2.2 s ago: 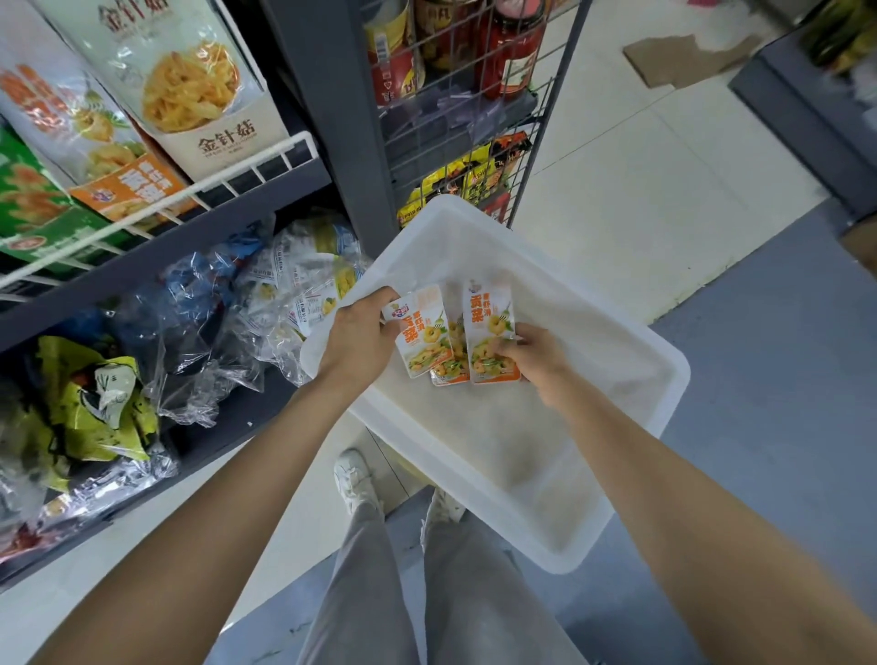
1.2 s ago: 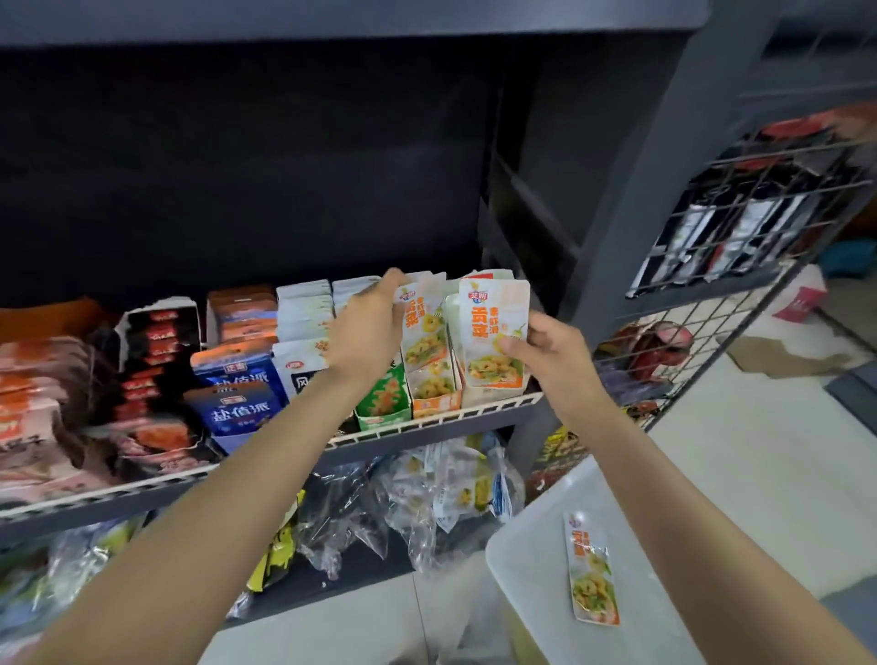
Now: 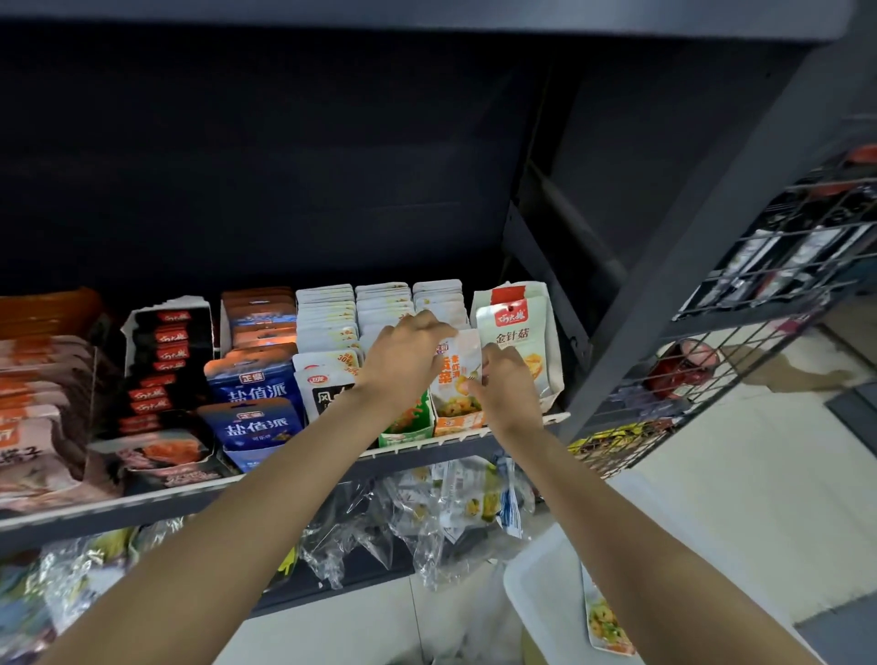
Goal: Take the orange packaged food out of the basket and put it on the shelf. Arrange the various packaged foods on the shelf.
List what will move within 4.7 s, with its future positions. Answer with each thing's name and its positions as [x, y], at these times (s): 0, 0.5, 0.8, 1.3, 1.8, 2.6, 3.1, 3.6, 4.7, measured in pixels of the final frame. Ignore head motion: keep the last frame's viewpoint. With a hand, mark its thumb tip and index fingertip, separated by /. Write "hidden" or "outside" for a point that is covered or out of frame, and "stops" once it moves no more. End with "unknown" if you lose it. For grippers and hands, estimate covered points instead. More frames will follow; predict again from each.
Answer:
orange and white snack packet: [600, 612] [600, 612] [608, 603] [605, 594] [572, 464] [458, 377] [466, 388] stops
left hand: [440, 342]/[457, 315] [557, 454]/[570, 442] [607, 579]/[606, 554] [606, 614]/[602, 602] [560, 488]/[555, 470] [436, 344]/[462, 314] [477, 340]/[480, 306] [507, 324]/[502, 294] [496, 326]/[504, 299]
right hand: [464, 379]/[481, 363] [572, 472]/[574, 461] [635, 602]/[639, 579] [624, 616]/[635, 619] [599, 484]/[606, 491] [484, 367]/[485, 365] [526, 322]/[523, 289] [566, 337]/[561, 316] [528, 331]/[527, 298]

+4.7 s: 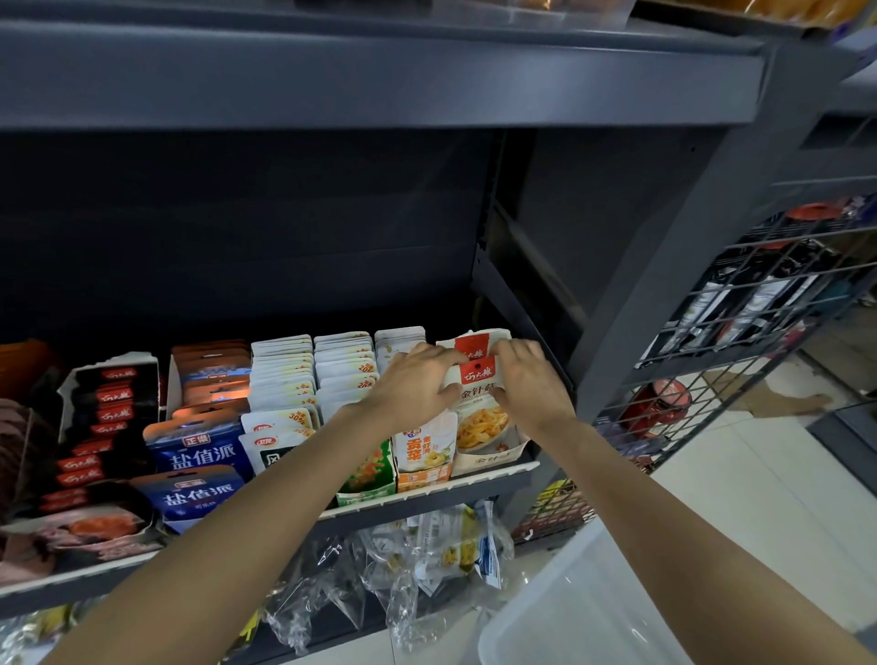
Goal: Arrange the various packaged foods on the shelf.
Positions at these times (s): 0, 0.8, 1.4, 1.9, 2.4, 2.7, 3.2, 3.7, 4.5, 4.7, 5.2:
left hand: [457, 377]/[466, 348] [436, 352]/[441, 343] [433, 353]/[442, 343] [440, 353]/[447, 340] [438, 371]/[468, 323] [448, 365]/[464, 330] [448, 363]/[463, 326] [465, 368]/[463, 347] [462, 359]/[460, 362] [449, 364]/[457, 360] [448, 364]/[451, 362]
right hand: [492, 380]/[490, 346] [497, 381]/[484, 354] [484, 373]/[468, 342] [489, 390]/[488, 327] [495, 383]/[485, 329] [505, 382]/[494, 345] [487, 429]/[488, 392] [485, 440]/[484, 395] [479, 444]/[489, 391] [492, 424]/[492, 396] [497, 400]/[509, 391]

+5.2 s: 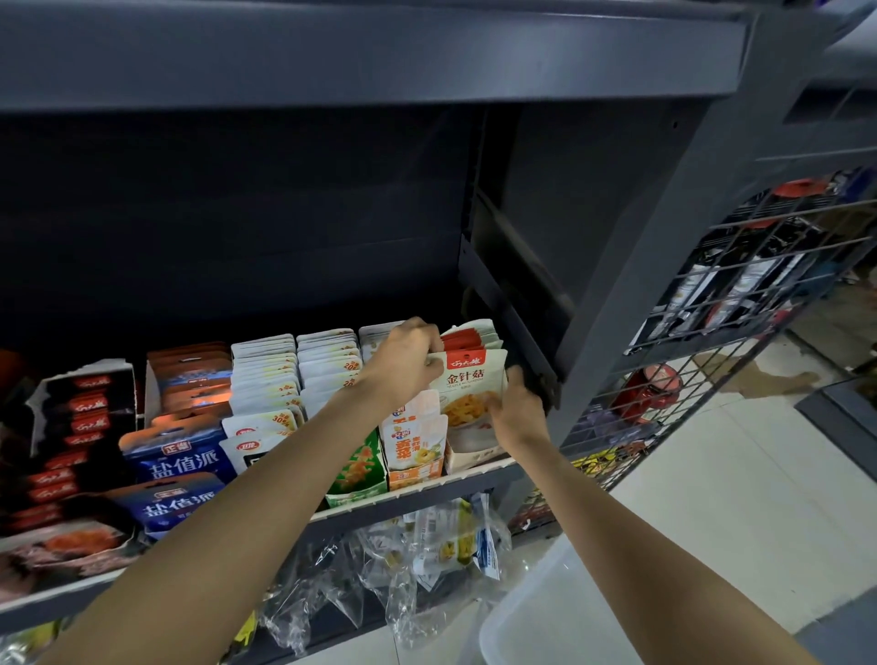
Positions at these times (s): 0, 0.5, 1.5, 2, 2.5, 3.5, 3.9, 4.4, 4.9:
row of orange and white snack packets: [378, 339] [378, 339] [378, 339] [378, 339] [378, 339] [388, 359] [384, 367] stops
left hand: [436, 358]/[438, 357] [436, 355]/[433, 356] [432, 361]/[462, 328] [432, 358]/[447, 328] [361, 368]/[376, 338] [390, 375]/[397, 379] [356, 344]/[374, 332] [413, 382]/[398, 379] [368, 358]/[382, 347]
right hand: [488, 393]/[499, 383] [488, 403]/[504, 396] [439, 434]/[475, 381] [453, 424]/[475, 380] [405, 438]/[381, 358] [416, 427]/[402, 375] [411, 430]/[408, 398] [414, 431]/[411, 406] [419, 430]/[415, 402]

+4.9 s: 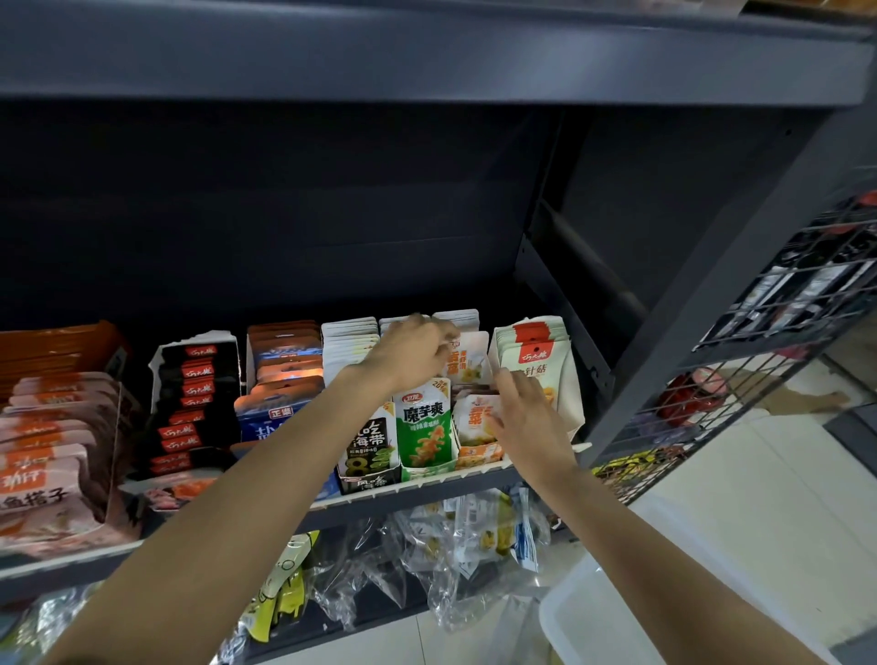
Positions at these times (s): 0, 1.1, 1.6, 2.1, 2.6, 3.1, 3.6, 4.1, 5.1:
left hand: [451, 341]/[460, 333] [447, 338]/[466, 315] [464, 352]/[479, 334] [440, 340]/[464, 314] [469, 351]/[490, 326] [453, 336]/[468, 306] [467, 357]/[470, 321] [454, 330]/[451, 306] [458, 346]/[468, 317]
right hand: [495, 411]/[491, 384] [503, 420]/[487, 363] [497, 419]/[498, 356] [508, 425]/[502, 404] [489, 401]/[489, 347] [491, 417]/[486, 349] [498, 411]/[489, 351] [483, 398]/[484, 335] [485, 399]/[488, 332]

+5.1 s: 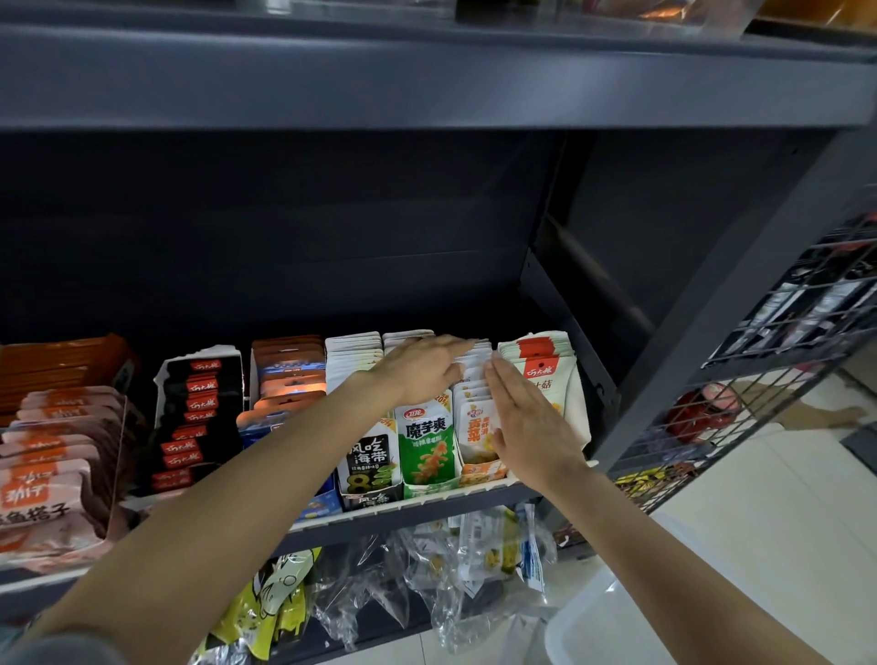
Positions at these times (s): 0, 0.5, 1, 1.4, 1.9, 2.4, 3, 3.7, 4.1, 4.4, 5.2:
row of orange and white snack packets: [471, 363] [472, 359] [474, 356] [472, 357] [471, 355] [466, 354] [471, 354] [463, 340] stops
row of green and white konjac snack packets: [423, 407] [423, 407] [423, 407] [423, 407] [423, 407] [423, 407] [423, 407] [423, 407] [400, 400] [394, 393] [394, 386]
left hand: [461, 362]/[472, 332] [465, 369]/[467, 329] [476, 368]/[471, 328] [461, 351]/[464, 318] [458, 349]/[466, 320] [450, 340]/[463, 319] [456, 360]/[469, 329] [375, 356]/[395, 328] [392, 352]/[404, 324] [395, 357]/[409, 324] [361, 349]/[388, 314]
right hand: [488, 416]/[491, 348] [490, 414]/[487, 350] [495, 421]/[497, 355] [498, 419]/[498, 355] [495, 415]/[493, 349] [491, 403]/[489, 341] [499, 429]/[497, 363] [457, 417]/[453, 353] [414, 416]/[420, 343] [418, 423]/[422, 357] [424, 352]/[423, 336]

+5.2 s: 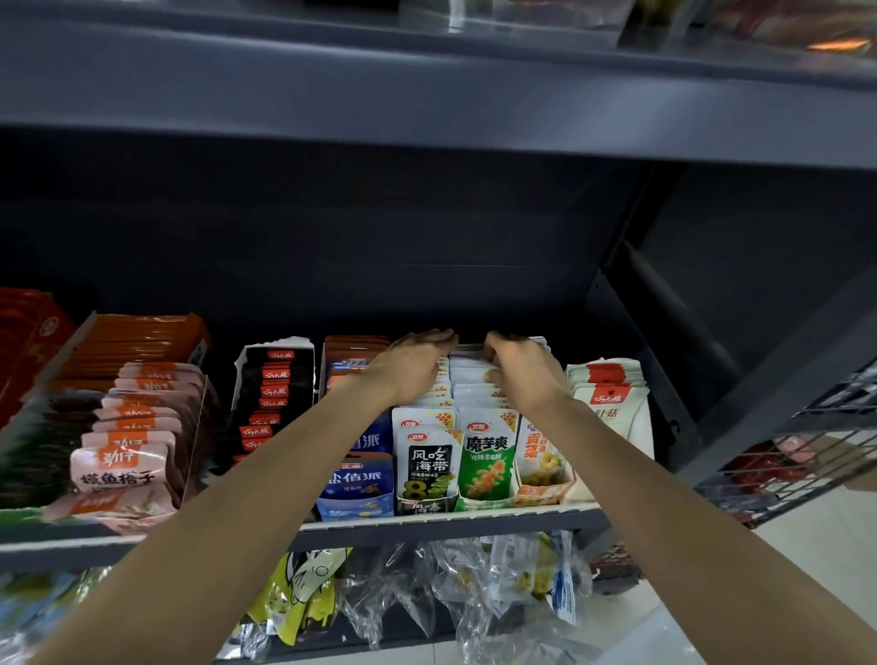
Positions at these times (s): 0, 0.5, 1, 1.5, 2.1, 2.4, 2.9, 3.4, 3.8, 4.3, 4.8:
row of green and white konjac snack packets: [480, 402] [480, 398] [480, 405] [480, 406] [485, 410] [494, 417] [491, 414] [488, 409] [490, 407] [494, 414] [493, 420]
left hand: [429, 356]/[458, 324] [429, 359]/[458, 321] [424, 373]/[465, 339] [423, 375]/[465, 334] [479, 396]/[485, 351] [483, 395]/[490, 369] [464, 396]/[469, 353] [475, 394]/[467, 346] [471, 382]/[468, 335] [484, 400]/[500, 357] [479, 407]/[484, 383]
right hand: [492, 366]/[491, 350] [500, 369]/[489, 359] [478, 412]/[482, 380] [494, 409]/[492, 399] [499, 423]/[494, 372] [506, 427]/[503, 371] [531, 415]/[505, 351] [519, 408]/[497, 341] [523, 419]/[510, 345] [529, 433]/[526, 374] [525, 434]/[515, 379]

